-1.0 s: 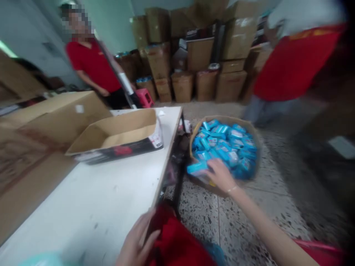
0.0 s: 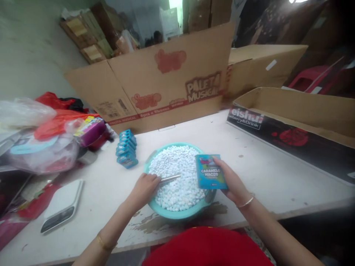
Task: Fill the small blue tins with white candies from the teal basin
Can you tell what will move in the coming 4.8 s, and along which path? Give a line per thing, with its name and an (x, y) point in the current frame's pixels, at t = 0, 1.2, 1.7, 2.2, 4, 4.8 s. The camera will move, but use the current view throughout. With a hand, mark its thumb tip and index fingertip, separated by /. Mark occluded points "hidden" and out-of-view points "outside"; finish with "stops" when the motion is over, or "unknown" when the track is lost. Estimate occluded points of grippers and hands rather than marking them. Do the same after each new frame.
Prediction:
small blue tin: (210, 171) (200, 162) (187, 167) (185, 167) (187, 167) (203, 160)
narrow metal scoop: (168, 179) (170, 168) (167, 159) hidden (165, 157) (175, 174)
left hand: (156, 185)/(160, 183) (161, 174)/(163, 173) (164, 164)/(159, 164) unknown
right hand: (212, 158)/(206, 159) (202, 167)/(201, 158) (189, 172)/(182, 162) (187, 173)/(181, 162) (188, 172)/(185, 161) (203, 165)/(204, 155)

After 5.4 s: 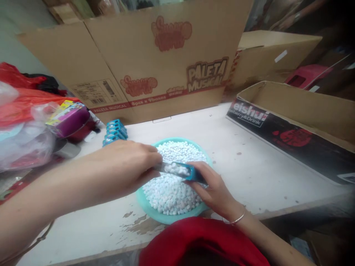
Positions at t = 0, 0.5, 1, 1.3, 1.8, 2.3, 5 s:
small blue tin: (190, 173) (208, 161) (211, 163) (194, 164) (189, 169) (198, 163) hidden
narrow metal scoop: (172, 169) (160, 177) (175, 173) (170, 169) (173, 163) hidden hidden
left hand: (161, 175)/(155, 176) (156, 179)/(158, 179) (164, 176)/(165, 174) (154, 173)/(156, 168) (160, 166)/(159, 164) unknown
right hand: (190, 180)/(186, 167) (209, 169)/(210, 157) (209, 168)/(212, 156) (198, 170)/(197, 158) (192, 173)/(189, 160) (199, 169)/(200, 156) unknown

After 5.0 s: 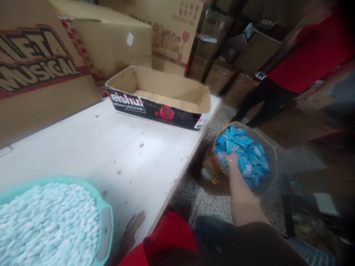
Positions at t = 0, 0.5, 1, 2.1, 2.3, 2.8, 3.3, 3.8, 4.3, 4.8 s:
small blue tin: hidden (229, 151) (150, 190) outside outside outside outside outside outside outside

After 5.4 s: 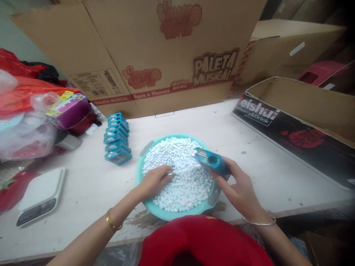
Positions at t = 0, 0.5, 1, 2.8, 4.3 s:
small blue tin: (212, 163) (199, 167) (195, 171) (208, 163) (186, 169)
narrow metal scoop: (171, 172) (175, 165) (169, 156) (167, 174) (173, 149)
left hand: (172, 175)/(172, 174) (158, 167)/(159, 166) (153, 160)/(150, 161) (164, 176)/(162, 179) (165, 170)/(168, 148)
right hand: (215, 173)/(216, 161) (207, 176)/(202, 163) (203, 179)/(199, 166) (213, 173)/(213, 161) (192, 178)/(191, 164)

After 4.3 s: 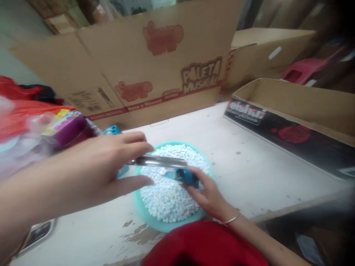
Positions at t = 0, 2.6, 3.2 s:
small blue tin: (184, 176) (112, 176) (112, 176)
small blue tin: hidden outside (235, 261)
narrow metal scoop: (160, 161) hidden (166, 189)
right hand: (185, 186)/(183, 172) outside outside/(236, 243)

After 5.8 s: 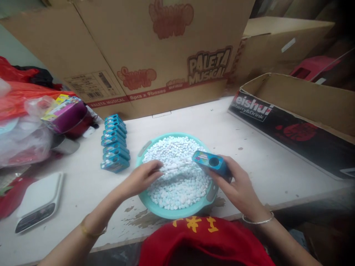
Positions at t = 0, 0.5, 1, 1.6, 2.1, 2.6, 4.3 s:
small blue tin: (212, 164) (191, 167) (204, 159) (202, 158) (192, 163) (192, 164) (198, 159)
narrow metal scoop: (173, 167) (173, 164) (154, 167) (174, 173) (170, 162) (169, 156) hidden
left hand: (162, 173)/(163, 171) (161, 165)/(159, 167) (146, 167)/(144, 171) (164, 173)/(164, 173) (156, 166)/(157, 163) (151, 160)/(147, 165) unknown
right hand: (211, 172)/(210, 161) (195, 175)/(189, 163) (204, 163)/(205, 153) (205, 156)/(202, 150) (192, 170)/(189, 159) (193, 171)/(190, 159) (197, 167)/(198, 155)

